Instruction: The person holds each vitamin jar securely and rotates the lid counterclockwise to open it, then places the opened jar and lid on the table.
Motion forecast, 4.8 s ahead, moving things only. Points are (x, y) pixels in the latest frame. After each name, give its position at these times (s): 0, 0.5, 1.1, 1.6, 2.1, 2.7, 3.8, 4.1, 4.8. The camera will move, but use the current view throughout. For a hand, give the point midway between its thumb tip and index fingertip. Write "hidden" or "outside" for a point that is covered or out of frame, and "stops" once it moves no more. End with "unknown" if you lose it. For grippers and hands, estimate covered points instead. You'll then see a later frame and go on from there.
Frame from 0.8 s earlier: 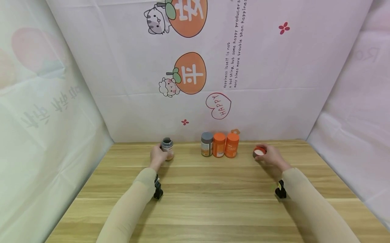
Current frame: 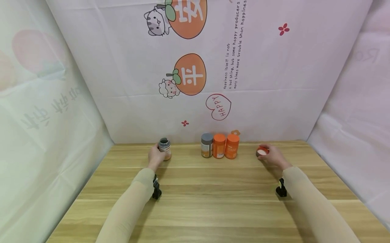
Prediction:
left hand: (167, 149) (168, 150) (168, 150) (167, 150) (168, 150) (169, 150) (169, 157) (173, 159) (182, 157)
right hand: (263, 151) (265, 151) (265, 151) (265, 151) (266, 151) (267, 151) (275, 155) (276, 158) (269, 164)

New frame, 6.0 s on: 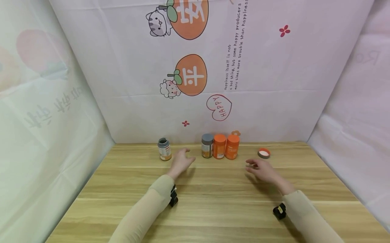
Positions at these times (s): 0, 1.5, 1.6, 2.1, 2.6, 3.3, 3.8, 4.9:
vitamin jar with gray lid: (207, 146) (207, 146) (207, 146) (207, 146) (207, 146) (203, 148) (204, 150) (205, 162)
left hand: (196, 154) (210, 149) (211, 148) (212, 148) (212, 149) (208, 151) (209, 154) (208, 166)
right hand: (250, 164) (246, 164) (246, 164) (246, 164) (246, 164) (243, 163) (240, 162) (231, 162)

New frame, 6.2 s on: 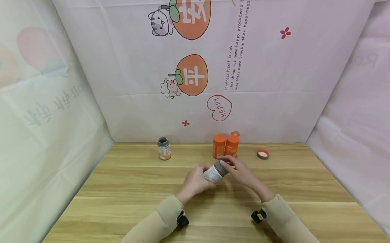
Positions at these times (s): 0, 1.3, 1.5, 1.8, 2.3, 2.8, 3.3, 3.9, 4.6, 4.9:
right hand: (223, 161) (224, 168) (224, 169) (224, 169) (224, 169) (225, 170) (225, 171) (224, 171) (224, 169) (224, 167)

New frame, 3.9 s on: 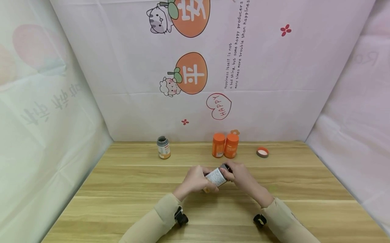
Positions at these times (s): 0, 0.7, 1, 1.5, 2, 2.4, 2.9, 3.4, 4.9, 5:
left hand: (221, 184) (222, 180) (221, 181) (220, 177) (219, 174) (218, 175) (218, 175) (219, 178) stops
right hand: (224, 170) (224, 168) (224, 166) (224, 160) (226, 162) (225, 163) (226, 164) (227, 168) (226, 164) (226, 165)

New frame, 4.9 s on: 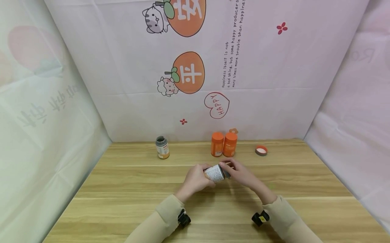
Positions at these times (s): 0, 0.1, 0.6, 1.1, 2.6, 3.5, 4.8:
right hand: (224, 163) (225, 163) (225, 164) (226, 166) (227, 165) (227, 166) (228, 171)

